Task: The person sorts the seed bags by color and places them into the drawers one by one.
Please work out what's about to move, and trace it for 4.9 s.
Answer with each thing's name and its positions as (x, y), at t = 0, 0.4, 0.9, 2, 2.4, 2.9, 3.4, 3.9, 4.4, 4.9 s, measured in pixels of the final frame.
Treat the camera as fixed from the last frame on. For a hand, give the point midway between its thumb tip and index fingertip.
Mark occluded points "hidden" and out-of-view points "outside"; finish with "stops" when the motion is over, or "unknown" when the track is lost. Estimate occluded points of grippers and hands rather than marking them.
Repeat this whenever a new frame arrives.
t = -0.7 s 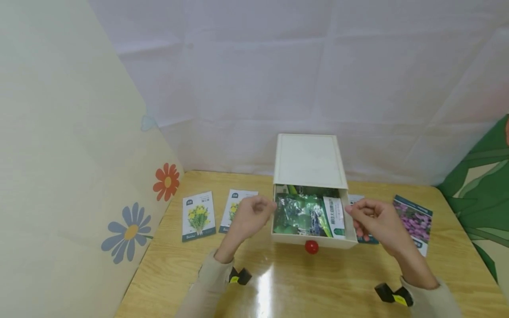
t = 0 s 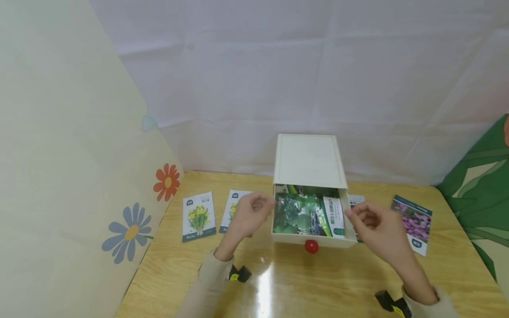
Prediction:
left hand: (277, 202) (273, 194) (273, 183) (280, 173) stops
right hand: (352, 218) (353, 220) (346, 230) (315, 250) (309, 251) (308, 251) (309, 249) (309, 243) stops

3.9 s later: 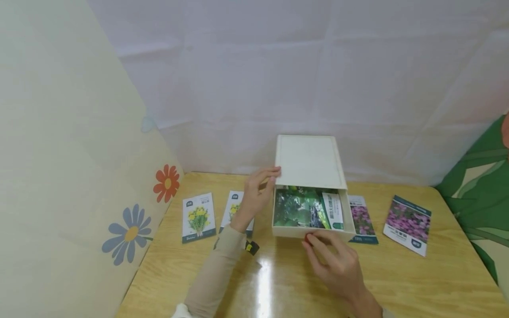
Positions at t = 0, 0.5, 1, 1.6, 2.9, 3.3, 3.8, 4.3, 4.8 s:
white drawer with red knob: (313, 220) (313, 218) (312, 216) (311, 215) (311, 209) (311, 207) (311, 204) stops
right hand: (308, 243) (307, 242) (307, 240) (308, 238) (307, 227) (306, 223) (306, 220) (306, 216) (305, 212)

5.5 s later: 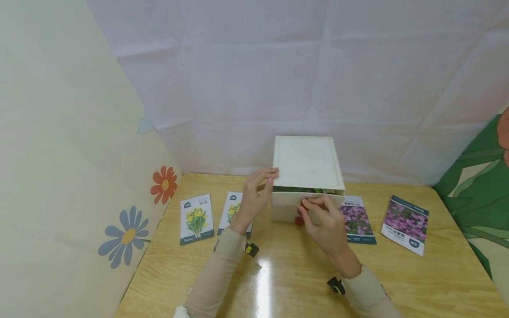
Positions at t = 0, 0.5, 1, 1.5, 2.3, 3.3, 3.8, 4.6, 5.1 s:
white drawer with red knob: (293, 210) (293, 210) (293, 210) (293, 210) (293, 210) (293, 210) (293, 210) (304, 206) (305, 208)

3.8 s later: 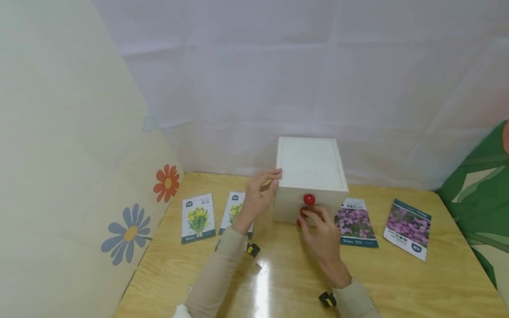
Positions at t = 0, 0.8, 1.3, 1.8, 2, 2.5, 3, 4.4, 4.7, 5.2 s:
white drawer with red knob: (305, 209) (307, 208) (307, 210) (308, 210) (308, 210) (307, 212) (308, 214) (309, 218) (309, 220) (309, 222)
right hand: (304, 216) (305, 216) (305, 219) (304, 222) (304, 223) (304, 227) (305, 231) (306, 243) (306, 246) (307, 250)

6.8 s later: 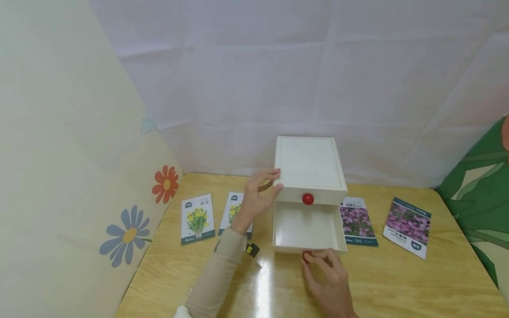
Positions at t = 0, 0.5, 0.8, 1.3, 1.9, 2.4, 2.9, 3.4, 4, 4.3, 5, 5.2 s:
left hand: (284, 183) (284, 183) (284, 182) (284, 182) (284, 183) (284, 183) (283, 183) (283, 182) (261, 185) (250, 182) (232, 182) (230, 183)
right hand: (307, 265) (307, 266) (306, 269) (305, 271) (306, 276) (304, 281) (305, 279) (307, 278) (281, 283) (256, 282) (234, 256) (234, 249)

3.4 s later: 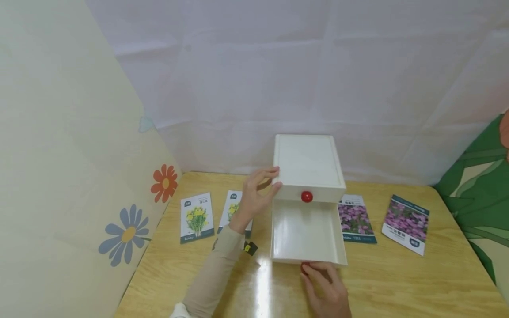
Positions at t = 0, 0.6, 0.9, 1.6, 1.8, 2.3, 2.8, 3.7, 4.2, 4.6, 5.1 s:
left hand: (282, 181) (260, 183) (249, 181) (231, 181) (229, 182) (231, 186) (234, 197) (233, 201) (231, 198) (228, 195) (226, 192)
right hand: (306, 276) (280, 281) (255, 280) (233, 254) (233, 247) (235, 237) (240, 231) (247, 225) stops

